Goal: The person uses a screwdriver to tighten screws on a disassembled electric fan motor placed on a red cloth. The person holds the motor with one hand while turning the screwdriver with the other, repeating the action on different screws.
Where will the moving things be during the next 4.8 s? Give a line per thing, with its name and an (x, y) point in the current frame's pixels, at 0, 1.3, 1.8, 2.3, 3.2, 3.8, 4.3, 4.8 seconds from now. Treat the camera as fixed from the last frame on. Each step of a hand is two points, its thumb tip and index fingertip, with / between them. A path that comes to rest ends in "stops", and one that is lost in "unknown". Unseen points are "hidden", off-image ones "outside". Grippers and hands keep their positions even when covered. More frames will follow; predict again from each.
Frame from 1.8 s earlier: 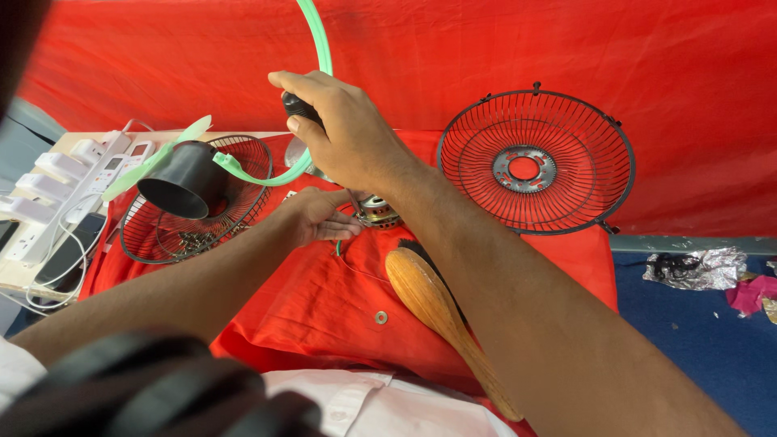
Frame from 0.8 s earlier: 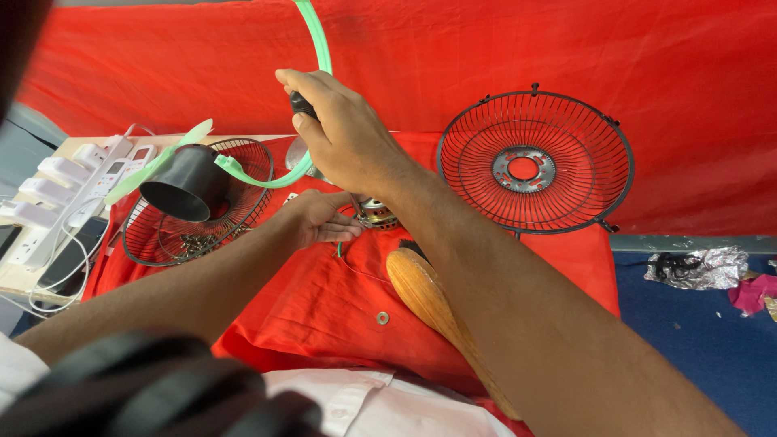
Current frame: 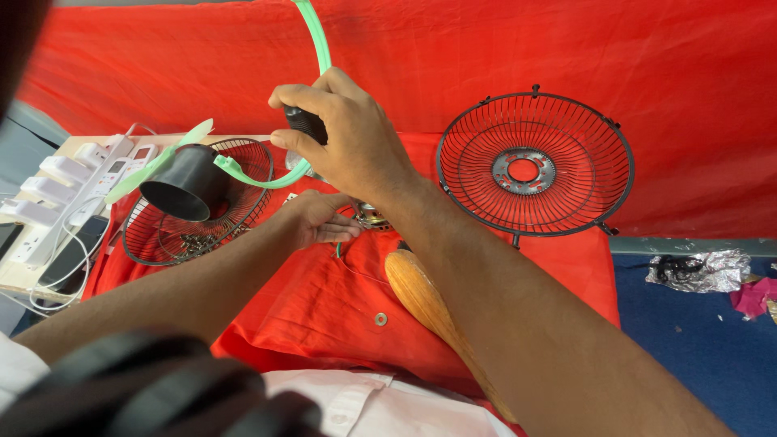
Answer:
black-handled screwdriver: (308, 125) (290, 123) (291, 122) (300, 114) (303, 107) (305, 116) (309, 119) (314, 127)
right hand: (283, 142)/(282, 105) (286, 137)/(262, 88) (274, 131)/(246, 84) (284, 119)/(265, 76) (278, 102)/(268, 72) (282, 121)/(265, 83) (284, 122)/(270, 89) (286, 129)/(271, 98)

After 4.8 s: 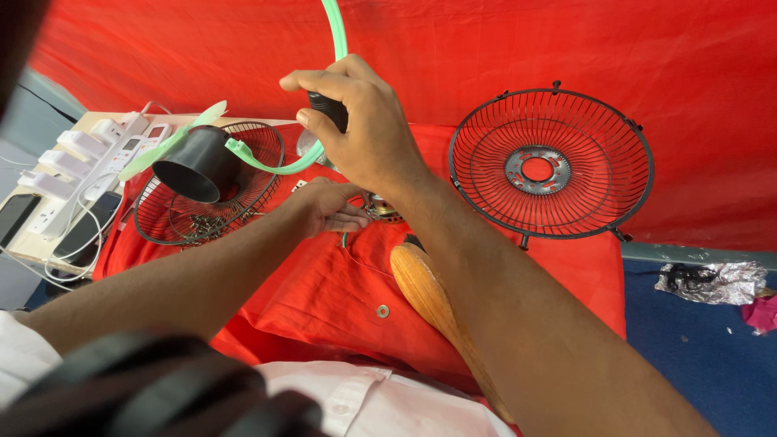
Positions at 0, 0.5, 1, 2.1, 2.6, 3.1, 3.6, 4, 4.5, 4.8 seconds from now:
black-handled screwdriver: (330, 113) (323, 116) (330, 116) (319, 106) (336, 101) (318, 112) (351, 89) (464, 116) (441, 156) (427, 163)
left hand: (374, 184)/(370, 202) (367, 174)/(373, 197) (370, 173)/(372, 195) (369, 162)/(373, 190) (362, 176)/(369, 193) (376, 170)/(382, 191) (373, 179)/(366, 189) (369, 179)/(359, 183) (393, 213)/(378, 177) (374, 230)/(393, 171)
right hand: (302, 114)/(288, 81) (303, 122)/(288, 81) (306, 118)/(295, 84) (299, 116)/(291, 78) (314, 119)/(309, 75) (311, 128)/(289, 69) (327, 98)/(331, 42) (475, 45)/(482, 71) (442, 166)/(440, 164) (426, 197)/(430, 192)

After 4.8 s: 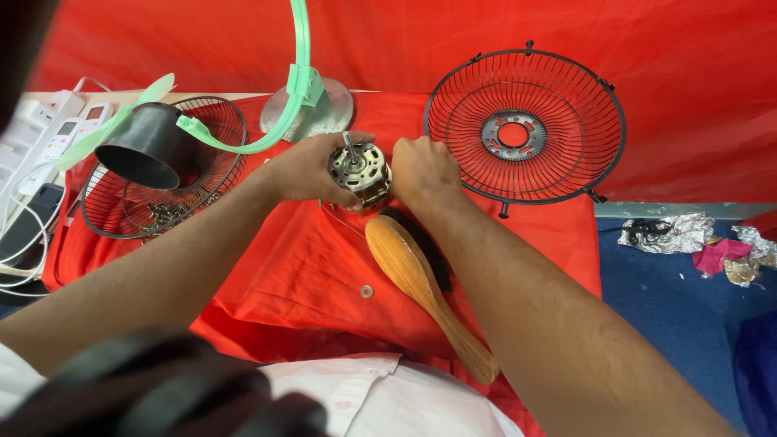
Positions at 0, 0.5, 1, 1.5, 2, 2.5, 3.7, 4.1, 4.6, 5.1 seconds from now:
black-handled screwdriver: (403, 134) (377, 149) (348, 166) (349, 183) (354, 188) (413, 128) (466, 144) (481, 133) (476, 128) (484, 132)
left hand: (352, 208)/(367, 143) (321, 188)/(319, 151) (333, 192)/(328, 185) (332, 202)/(339, 204) (332, 198)/(339, 201) (341, 197)/(345, 200) (352, 229)/(348, 221) stops
right hand: (403, 170)/(407, 164) (414, 161)/(413, 160) (345, 175)/(345, 163) (347, 185)/(352, 181) (352, 191)/(352, 189) (408, 137)/(412, 136) (406, 153)/(406, 153) (412, 145)/(405, 140) (425, 169)/(419, 153) (431, 168)/(425, 154)

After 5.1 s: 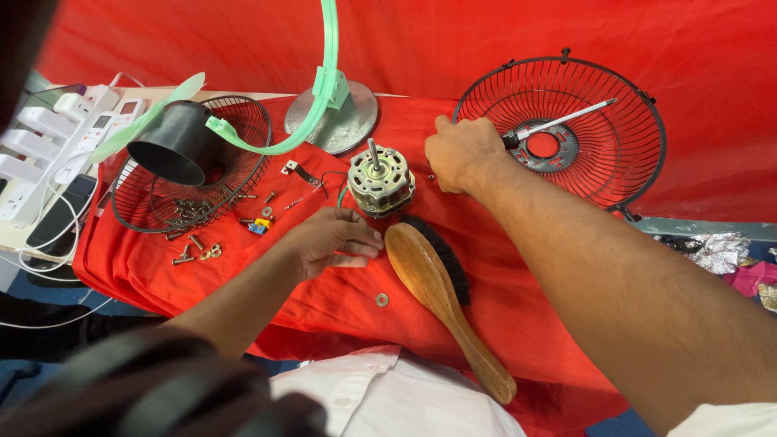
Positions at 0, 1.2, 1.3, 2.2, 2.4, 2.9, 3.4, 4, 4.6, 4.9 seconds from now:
black-handled screwdriver: (510, 141) (399, 192) (399, 193) (406, 144) (403, 141) (397, 116) (364, 104) (371, 101) (322, 85) (332, 91)
left hand: (374, 234)/(366, 232) (366, 211)/(378, 213) (367, 215)/(379, 212) (371, 214)/(360, 211) (371, 212)/(362, 211) (354, 195)/(355, 203) (361, 171)/(355, 200) (363, 178)/(362, 193) stops
right hand: (454, 176)/(448, 161) (381, 215)/(385, 213) (387, 213)/(387, 210) (390, 161)/(389, 161) (385, 160)/(386, 157) (372, 135)/(385, 129) (339, 92)/(351, 47) (341, 89)/(357, 40) (311, 97)/(277, 19) (305, 114)/(305, 39)

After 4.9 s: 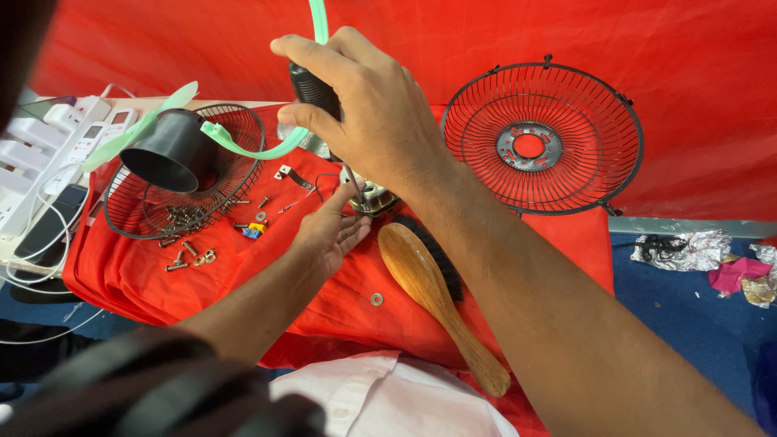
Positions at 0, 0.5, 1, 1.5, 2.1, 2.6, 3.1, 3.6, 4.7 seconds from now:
black-handled screwdriver: (319, 100) (314, 97) (324, 98) (318, 96) (320, 98) (320, 86) (312, 82) (319, 86) (311, 87)
right hand: (293, 122)/(292, 51) (291, 118)/(283, 53) (295, 117)/(298, 55) (288, 111)/(277, 44) (289, 113)/(280, 59) (304, 102)/(282, 42) (305, 97)/(289, 30) (321, 97)/(303, 33) (301, 98)/(286, 38)

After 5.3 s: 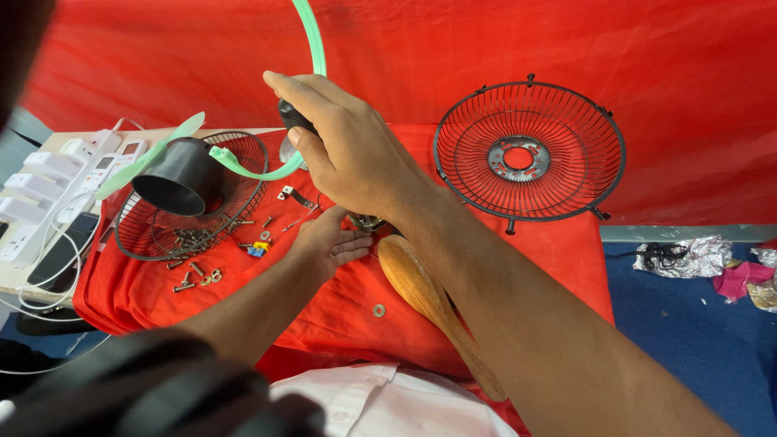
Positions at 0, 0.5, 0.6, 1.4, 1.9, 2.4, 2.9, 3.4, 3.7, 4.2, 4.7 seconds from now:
black-handled screwdriver: (297, 119) (298, 116) (304, 122) (312, 118) (309, 127) (313, 121) (308, 129) (300, 134) (295, 118) (309, 116) (298, 111)
right hand: (293, 130)/(263, 71) (299, 125)/(267, 68) (294, 133)/(264, 74) (288, 118)/(276, 69) (282, 141)/(276, 96) (292, 134)/(289, 87) (278, 145)/(275, 95) (273, 149)/(265, 99) (289, 131)/(258, 77) (298, 125)/(273, 70) (294, 120)/(267, 72)

